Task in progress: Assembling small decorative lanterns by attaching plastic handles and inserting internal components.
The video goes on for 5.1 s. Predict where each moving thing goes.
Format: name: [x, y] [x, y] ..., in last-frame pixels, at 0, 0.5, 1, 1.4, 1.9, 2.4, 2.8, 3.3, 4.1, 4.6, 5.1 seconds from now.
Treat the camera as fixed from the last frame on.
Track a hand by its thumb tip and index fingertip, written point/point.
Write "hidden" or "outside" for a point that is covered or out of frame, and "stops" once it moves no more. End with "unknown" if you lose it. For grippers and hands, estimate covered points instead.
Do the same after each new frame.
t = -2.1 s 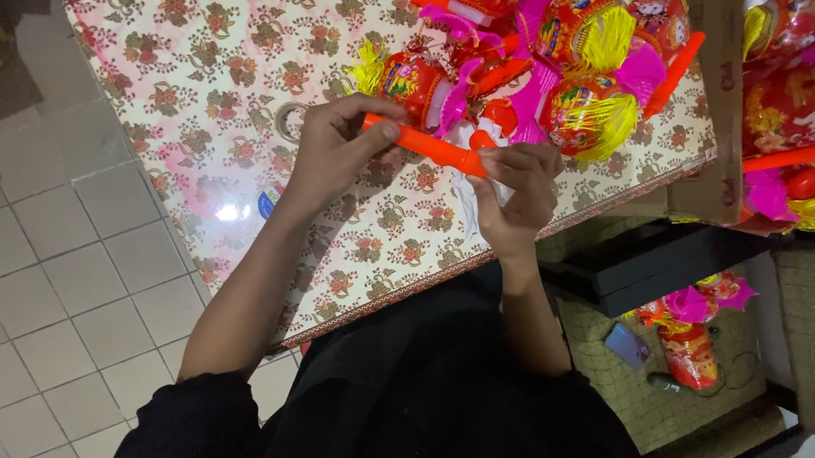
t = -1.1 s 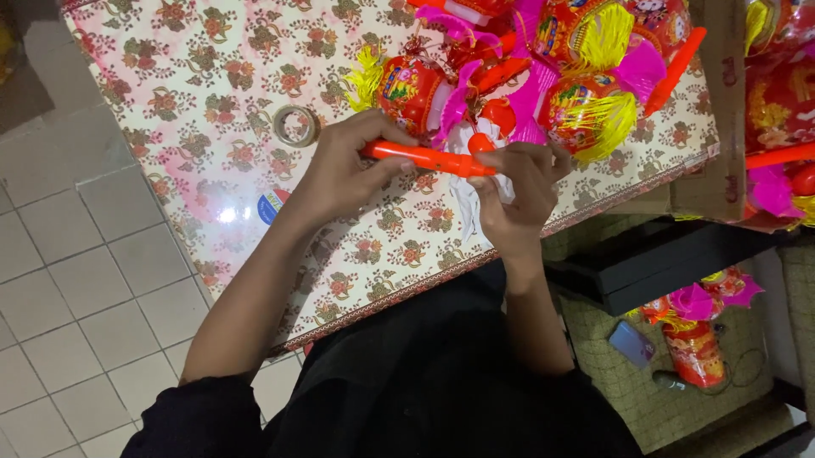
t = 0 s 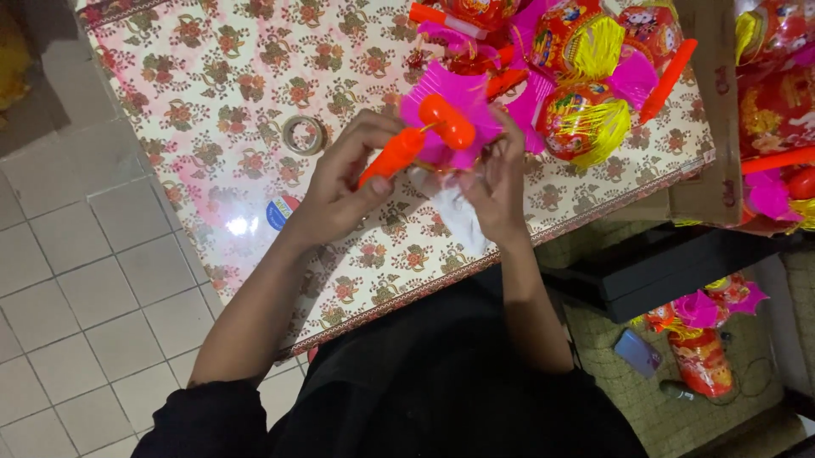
red lantern with pink roof and yellow tassel: [451, 134] [474, 131] [458, 142] [456, 144] [457, 141] [456, 143] [455, 137] [449, 131] [414, 145] stops
orange plastic handle tube: [386, 162] [386, 137] [398, 120] [395, 118] [393, 123] [395, 122] [387, 112] [345, 93] [363, 114] [271, 93] [316, 110]
small orange handle cap: [411, 140] [398, 93] [409, 94] [405, 96] [403, 82] [407, 85] [395, 88] [363, 75] [387, 101] [336, 87] [357, 103]
left hand: [384, 177]/[411, 146] [384, 140]/[409, 101] [394, 134]/[409, 102] [390, 129]/[403, 101] [390, 135]/[399, 93] [392, 131]/[401, 91] [384, 128]/[388, 90] [357, 100]/[344, 85] [362, 111]/[356, 98] [300, 81]/[310, 72] [345, 119]/[318, 96]
right hand: [459, 172]/[498, 116] [471, 151]/[527, 95] [474, 143]/[504, 107] [473, 156]/[499, 115] [474, 151]/[502, 113] [475, 152]/[501, 113] [471, 148]/[499, 110] [429, 131]/[472, 75] [395, 96]/[390, 71] [326, 94]/[348, 78] [345, 108]/[366, 93]

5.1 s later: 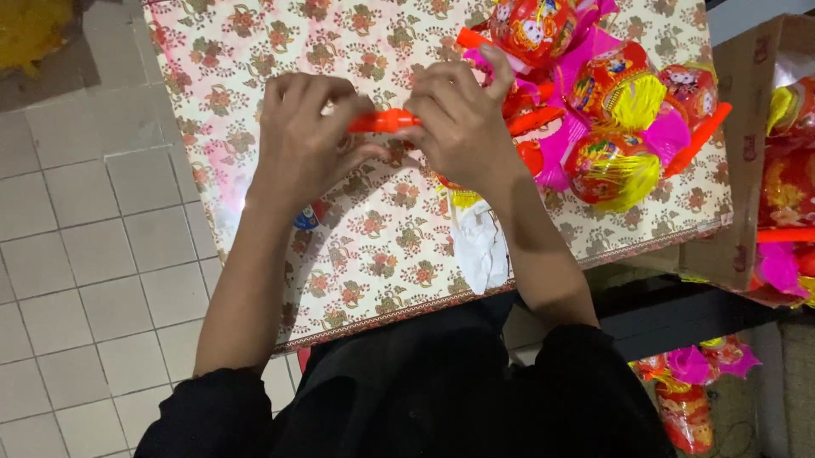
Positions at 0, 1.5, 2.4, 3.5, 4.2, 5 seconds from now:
orange plastic handle tube: [360, 122] [370, 138] [382, 150] [366, 135] [333, 162] [382, 166]
small orange handle cap: [401, 121] [409, 135] [402, 148] hidden [360, 120] [360, 120]
blue and white battery: hidden hidden hidden [398, 137] [364, 142] [329, 147]
left hand: [387, 134]/[366, 109] [392, 146]/[379, 127] [382, 136]/[390, 146] [386, 138]/[390, 134] [334, 175]/[356, 163] [408, 192]/[427, 189]
right hand: [389, 124]/[411, 113] [385, 152]/[400, 121] [383, 158]/[389, 136] [391, 153]/[397, 135] [360, 151]/[349, 163] [424, 216]/[430, 227]

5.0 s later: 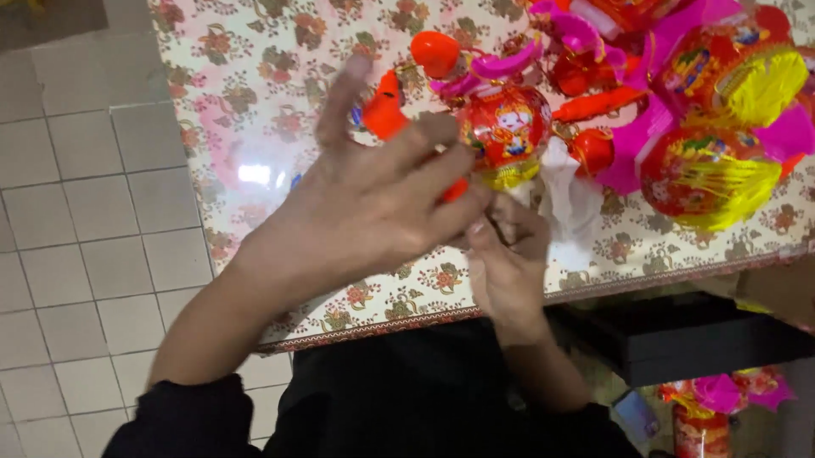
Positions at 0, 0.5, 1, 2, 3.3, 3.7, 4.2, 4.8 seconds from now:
red lantern with pink roof and yellow tassel: [504, 123] [504, 123] [504, 123] [504, 123] [504, 123] [505, 167] [517, 189] [501, 185]
orange plastic handle tube: [414, 150] [378, 84] [404, 149] [466, 302] [398, 128] [428, 138] [445, 168] [428, 165]
small orange handle cap: [388, 87] [388, 87] [388, 87] [388, 87] [468, 107] [554, 104] [493, 167] [473, 167]
blue and white battery: hidden [488, 189] [351, 109] [362, 119] [362, 119] [362, 119] [362, 119] hidden
left hand: [445, 187]/[472, 187] [329, 111]/[400, 113] unknown
right hand: [465, 222]/[470, 235] [494, 212]/[507, 189] [398, 132]/[365, 100] [507, 172]/[512, 163] [455, 119]/[453, 69] [526, 126]/[582, 76] [479, 173]/[482, 139] [464, 174]/[471, 149]

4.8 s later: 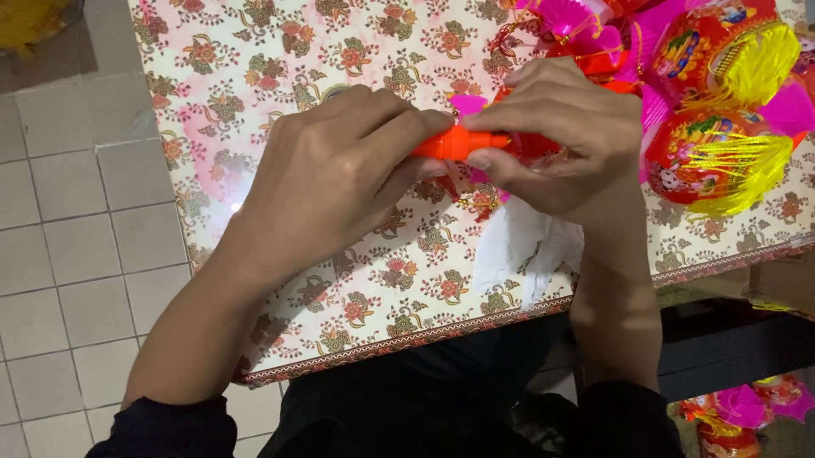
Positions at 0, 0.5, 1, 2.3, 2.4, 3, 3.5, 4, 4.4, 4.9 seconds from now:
red lantern with pink roof and yellow tassel: [509, 153] [511, 147] [510, 148] [504, 133] stops
orange plastic handle tube: [427, 145] [428, 136] [413, 134] [429, 136] [426, 131] [420, 125] [425, 130] [417, 120] stops
small orange handle cap: [476, 142] [484, 134] [490, 137] [496, 136] [496, 133] [497, 126] stops
left hand: [438, 148]/[439, 127] [447, 166]/[422, 119] [435, 134]/[432, 110] [447, 141]/[419, 121] [452, 139]/[422, 115] [455, 156]/[428, 91] [423, 130]/[424, 111] [446, 126]/[440, 100] [436, 116]/[436, 93] [443, 131]/[430, 84]
right hand: [466, 152]/[471, 126] [479, 141]/[482, 112] [484, 142]/[486, 117] [496, 137]/[500, 118] [494, 140]/[500, 117] [498, 129]/[499, 105] [490, 135]/[494, 105] [497, 131]/[499, 102] [490, 131]/[494, 100] [514, 114]/[511, 88]

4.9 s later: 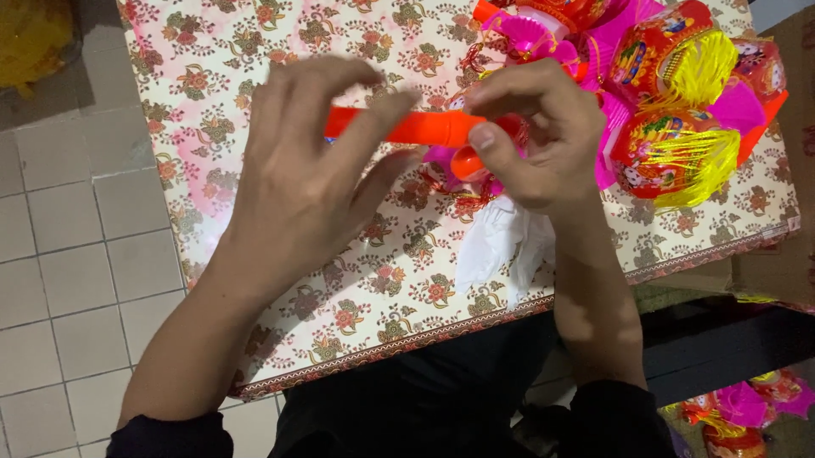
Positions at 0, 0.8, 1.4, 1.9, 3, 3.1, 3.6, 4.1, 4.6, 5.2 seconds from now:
red lantern with pink roof and yellow tassel: [481, 142] [488, 131] [489, 133] [500, 136] [479, 140] [463, 156] [485, 193] [495, 188] [496, 195] [529, 230]
orange plastic handle tube: [388, 126] [368, 101] [407, 123] [450, 152] [389, 149] [375, 140] [388, 144] [423, 164] [431, 202] [466, 225]
small orange handle cap: [469, 129] [468, 114] [490, 119] [480, 142] [397, 112] [377, 102] [367, 75] [412, 108] [414, 148] [459, 171]
white cloth: [504, 247] [504, 247] [504, 247] [504, 247] [560, 209] [555, 201] [545, 202] [610, 257] [539, 217] [603, 256]
left hand: [417, 138]/[400, 95] [368, 102]/[352, 52] [388, 130]/[395, 98] [447, 166]/[455, 139] [454, 194]/[424, 144] [444, 187]/[410, 134] [445, 219]/[411, 106] [463, 202]/[438, 140] [483, 239]/[445, 177] [499, 246]/[489, 196]
right hand: [480, 120]/[476, 97] [473, 123]/[486, 97] [502, 111]/[506, 94] [475, 137]/[467, 119] [581, 204]/[568, 185] [587, 191]/[571, 167] [532, 185]/[546, 139] [555, 238]/[605, 187] [506, 251]/[545, 202] [579, 258]/[616, 219]

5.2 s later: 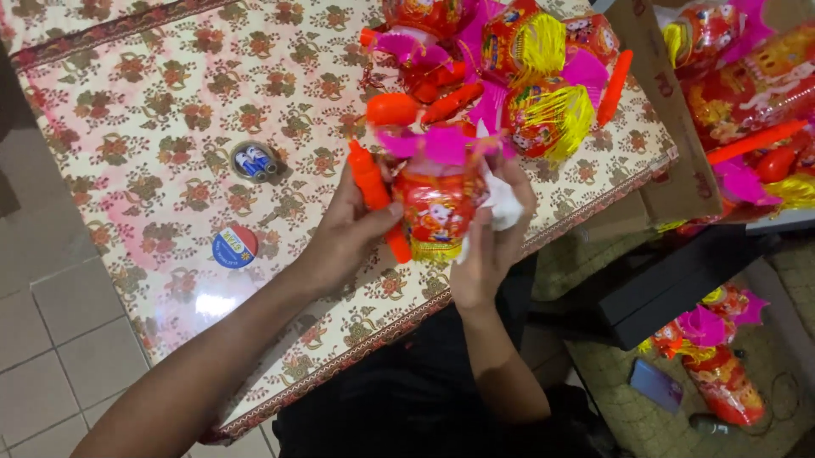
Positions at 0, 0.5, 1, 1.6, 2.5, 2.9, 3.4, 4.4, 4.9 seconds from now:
red lantern with pink roof and yellow tassel: [437, 197] [463, 232] [472, 260] [474, 274] [475, 262] [491, 278] [490, 270] [499, 289] [474, 259]
orange plastic handle tube: [379, 204] [407, 231] [411, 246] [424, 260] [416, 256] [423, 261] [434, 263] [444, 271] [422, 253]
small orange handle cap: [360, 159] [394, 192] [398, 204] [416, 219] [403, 215] [418, 235] [424, 225] [444, 247] [409, 213]
white cloth: [499, 201] [518, 258] [558, 281] [510, 292] [504, 294] [559, 268] [516, 301] [519, 329] [490, 296]
left hand: [409, 212]/[395, 176] [447, 248]/[432, 196] [450, 281]/[434, 214] [449, 282]/[443, 227] [445, 275]/[433, 231] [468, 311]/[450, 256] [462, 281]/[458, 246] [473, 303]/[458, 272] [456, 273]/[436, 232]
right hand: [485, 211]/[507, 172] [482, 259]/[500, 226] [545, 262]/[582, 259] [512, 294]/[542, 261] [512, 306]/[549, 267] [520, 280]/[546, 265] [526, 304]/[566, 288] [528, 302]/[534, 282] [498, 290]/[534, 253]

